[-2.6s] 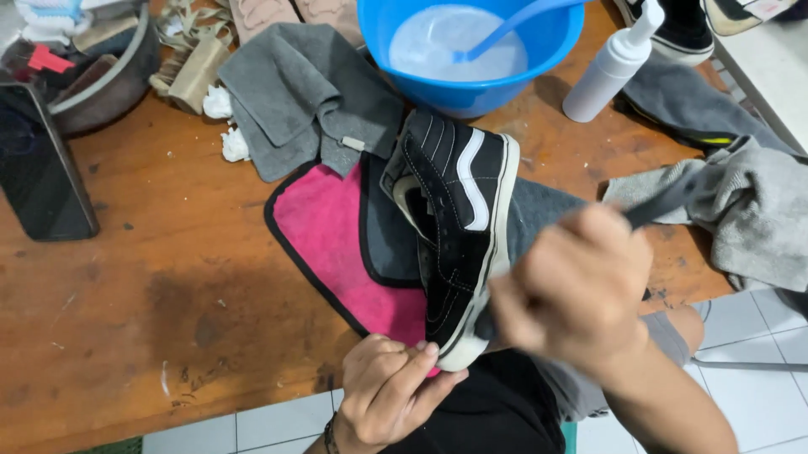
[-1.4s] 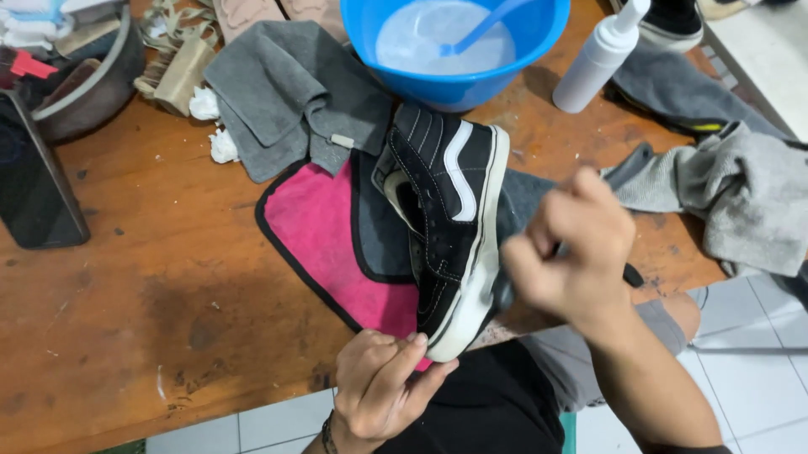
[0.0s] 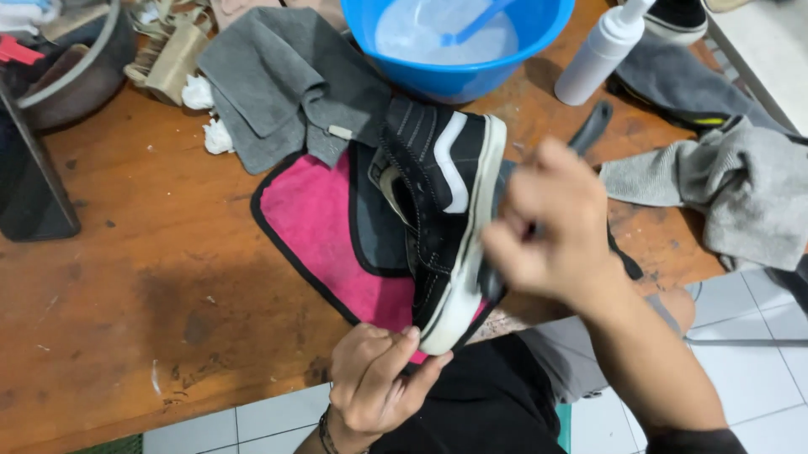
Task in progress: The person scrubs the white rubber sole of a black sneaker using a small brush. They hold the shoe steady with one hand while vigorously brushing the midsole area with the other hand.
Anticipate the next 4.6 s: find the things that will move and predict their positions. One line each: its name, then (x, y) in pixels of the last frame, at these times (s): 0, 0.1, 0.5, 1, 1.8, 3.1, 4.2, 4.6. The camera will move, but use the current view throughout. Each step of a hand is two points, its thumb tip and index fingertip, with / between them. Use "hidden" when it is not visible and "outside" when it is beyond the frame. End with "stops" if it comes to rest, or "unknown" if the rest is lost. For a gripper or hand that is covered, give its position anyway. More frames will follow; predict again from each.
small dark-handled scrub brush: (547, 202) (548, 176) (531, 210) (542, 178) (552, 180) (542, 212) (554, 179) (544, 208)
right hand: (504, 214)/(533, 237) (515, 185)/(543, 200) (487, 226)/(527, 253) (502, 197)/(528, 208) (523, 189)/(549, 202) (496, 226)/(523, 246) (520, 186)/(551, 200) (502, 220)/(530, 240)

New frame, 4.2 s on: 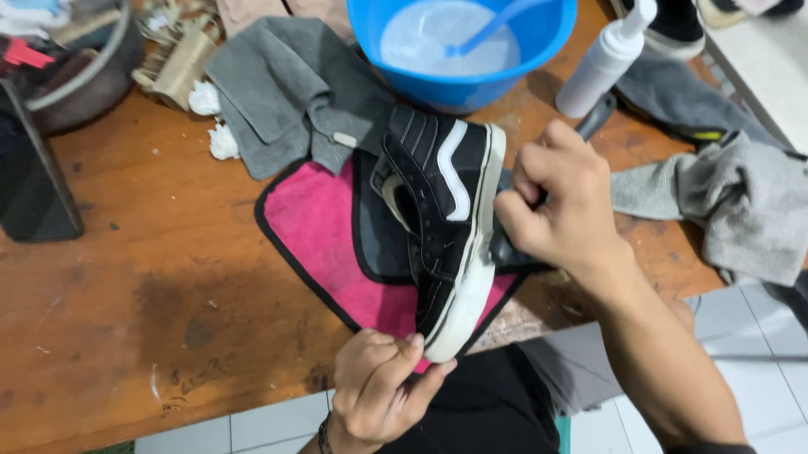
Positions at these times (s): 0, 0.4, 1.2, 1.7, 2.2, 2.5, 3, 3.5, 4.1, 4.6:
small dark-handled scrub brush: (552, 183) (542, 211) (553, 187) (533, 244) (557, 261) (588, 215) (566, 211) (564, 199) (561, 238) (550, 223)
right hand: (518, 190)/(549, 204) (500, 224)/(529, 244) (527, 191)/(548, 202) (534, 217)/(537, 227) (552, 241)/(560, 248) (555, 170)/(580, 221) (503, 203)/(543, 244) (497, 201)/(545, 243) (483, 243)/(535, 294) (482, 237)/(527, 277)

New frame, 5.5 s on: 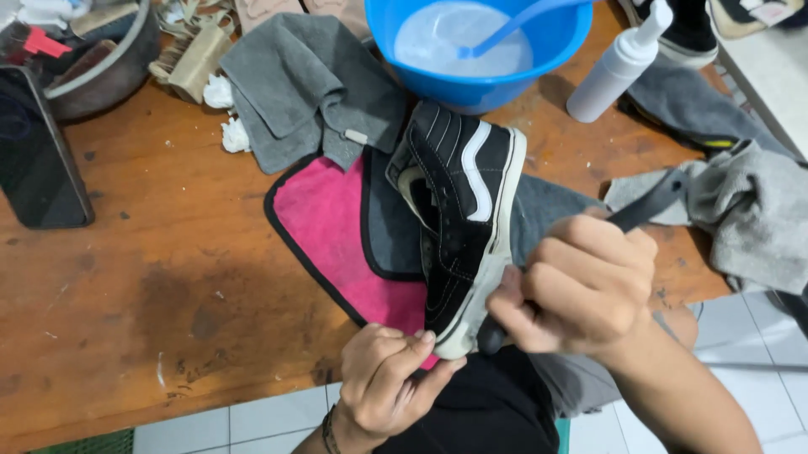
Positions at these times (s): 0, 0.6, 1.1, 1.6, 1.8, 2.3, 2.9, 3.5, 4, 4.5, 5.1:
small dark-handled scrub brush: (581, 259) (579, 224) (580, 250) (576, 255) (580, 215) (571, 205) (572, 189) (576, 197) (555, 217) (553, 231) (571, 218)
right hand: (523, 248)/(558, 287) (533, 219)/(557, 259) (527, 241)/(554, 284) (521, 246)/(551, 288) (537, 208)/(562, 250) (533, 206)/(557, 239) (530, 195)/(550, 224) (532, 200)/(561, 237) (514, 217)/(545, 252) (508, 226)/(549, 269) (517, 221)/(545, 267)

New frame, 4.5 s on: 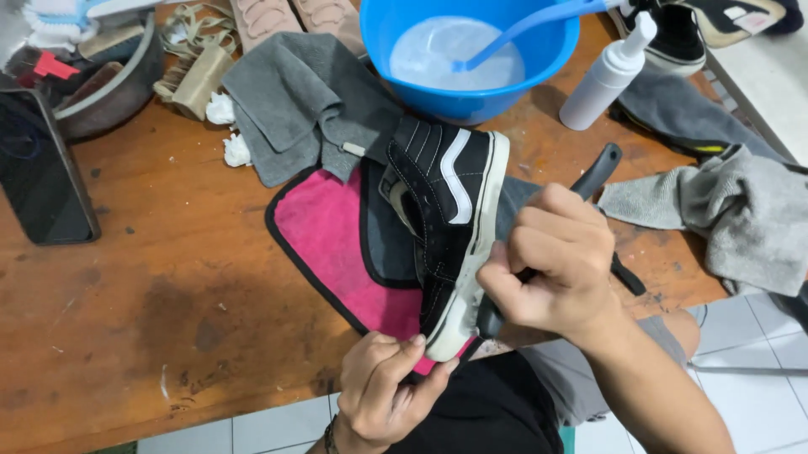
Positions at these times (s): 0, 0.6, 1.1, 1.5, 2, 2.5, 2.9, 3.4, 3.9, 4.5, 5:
black high-top sneaker with white sole: (452, 231) (453, 228) (455, 230) (450, 227) (457, 230) (450, 238) (451, 239) (462, 241) stops
small dark-handled scrub brush: (548, 240) (564, 227) (546, 254) (570, 214) (591, 214) (682, 199) (625, 215) (583, 270) (583, 284) (594, 275) (592, 295)
left hand: (455, 355)/(421, 343) (458, 352)/(422, 335) (457, 352)/(423, 340) (455, 351)/(419, 334) (456, 353)/(422, 339) (434, 358)/(400, 349) (437, 359)/(402, 350) (453, 364)/(421, 346) stops
right hand: (505, 235)/(544, 277) (513, 230)/(540, 275) (488, 247)/(537, 293) (531, 216)/(561, 258) (542, 223)/(566, 256) (678, 153)/(661, 194) (569, 206)/(599, 223) (504, 277)/(532, 302) (503, 289)/(528, 317) (523, 281)/(545, 303) (519, 298)/(534, 312)

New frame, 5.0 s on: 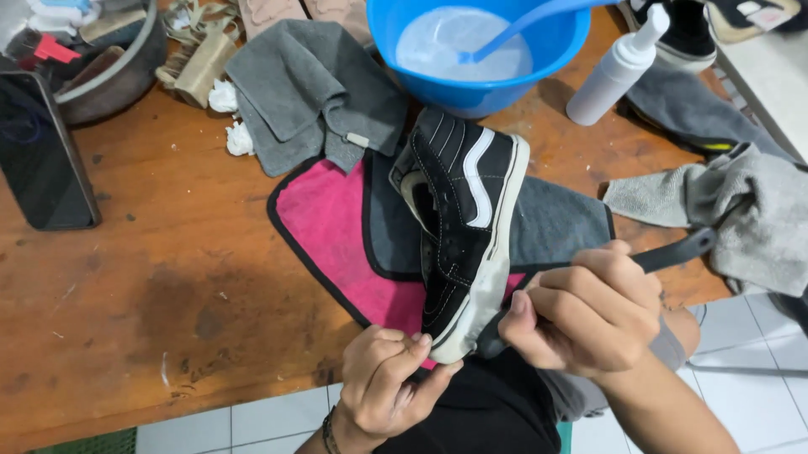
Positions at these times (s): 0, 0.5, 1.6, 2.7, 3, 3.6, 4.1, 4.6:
small dark-handled scrub brush: (593, 288) (596, 281) (592, 277) (589, 285) (603, 254) (601, 234) (589, 248) (568, 246)
right hand: (519, 291)/(534, 305) (531, 279)/(546, 300) (528, 271)/(539, 289) (535, 274)/(545, 297) (550, 241)/(561, 272) (561, 215)/(572, 254) (534, 244)/(552, 270) (494, 259)/(521, 274)

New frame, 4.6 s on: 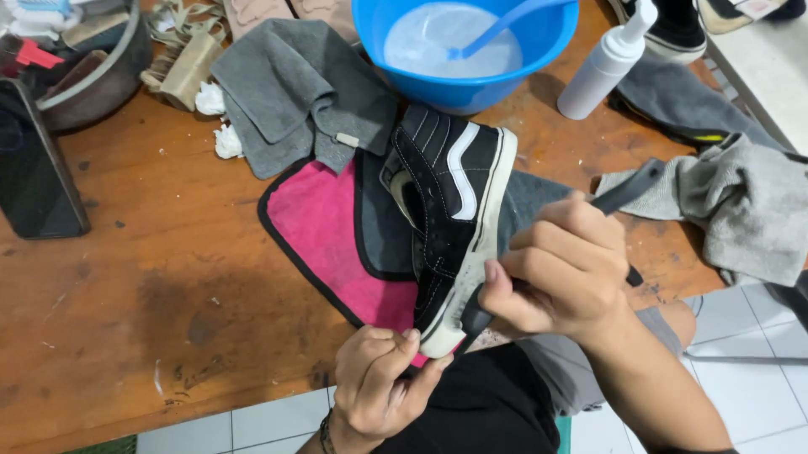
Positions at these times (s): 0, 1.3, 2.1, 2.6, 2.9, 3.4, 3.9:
small dark-handled scrub brush: (561, 246) (562, 201) (576, 227) (559, 221) (556, 222) (557, 240) (564, 242)
right hand: (487, 260)/(514, 274) (495, 206)/(525, 233) (519, 229)/(540, 252) (510, 218)/(527, 246) (506, 222)/(522, 248) (481, 257)/(522, 296) (484, 257)/(520, 282)

